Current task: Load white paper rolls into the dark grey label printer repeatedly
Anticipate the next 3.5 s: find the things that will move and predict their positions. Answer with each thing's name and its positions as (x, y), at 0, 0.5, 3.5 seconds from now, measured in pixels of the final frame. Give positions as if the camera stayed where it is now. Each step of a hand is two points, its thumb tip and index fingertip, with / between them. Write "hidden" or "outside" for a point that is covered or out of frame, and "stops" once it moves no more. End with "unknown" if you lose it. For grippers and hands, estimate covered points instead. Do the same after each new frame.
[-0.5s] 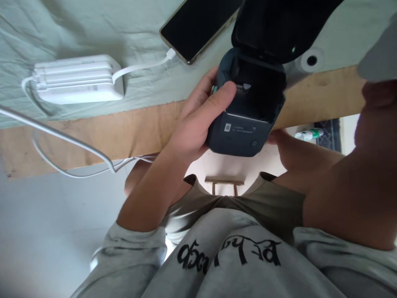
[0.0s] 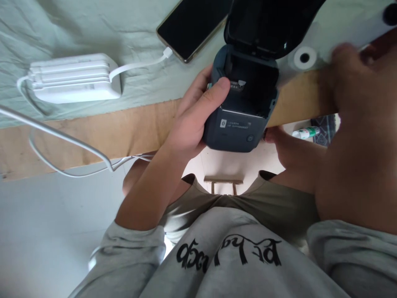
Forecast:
left hand: (227, 70)/(234, 66) (232, 69)/(243, 68) (247, 119)/(248, 52)

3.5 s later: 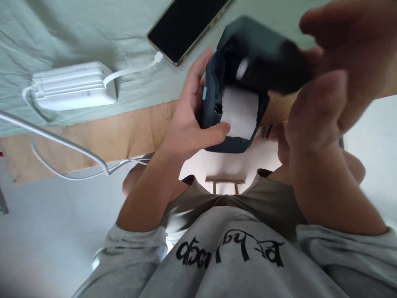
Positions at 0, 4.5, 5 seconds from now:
white paper roll with wide black core: hidden (362, 25) (312, 51)
white paper roll with narrow core: (239, 103) (295, 56) (295, 56)
left hand: (233, 120)/(229, 53) (224, 71)/(228, 84) (229, 76)/(233, 87)
right hand: (310, 75)/(310, 18) (321, 53)/(352, 4) unknown

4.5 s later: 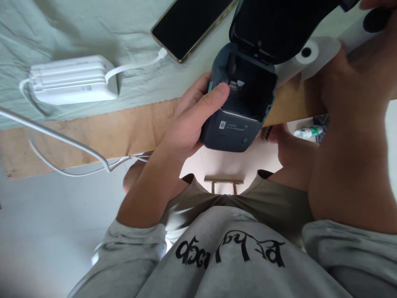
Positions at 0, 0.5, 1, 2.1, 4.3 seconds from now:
white paper roll with wide black core: (367, 28) (308, 57) (255, 83) hidden (245, 93)
left hand: (232, 68)/(234, 82) (238, 73)/(240, 85) (232, 72)/(243, 78) (238, 124)/(229, 51) (237, 66)/(249, 64)

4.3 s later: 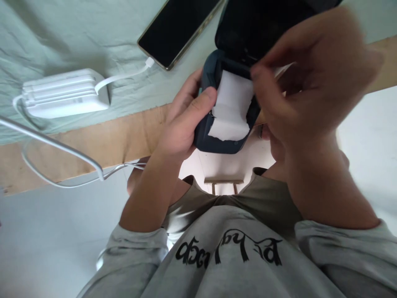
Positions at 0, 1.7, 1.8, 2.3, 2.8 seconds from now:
white paper roll with wide black core: (233, 95) (361, 24) stops
left hand: (214, 74)/(227, 71) (210, 77)/(221, 71) (207, 77)/(220, 67) (207, 79)/(220, 66) (209, 76)/(220, 67)

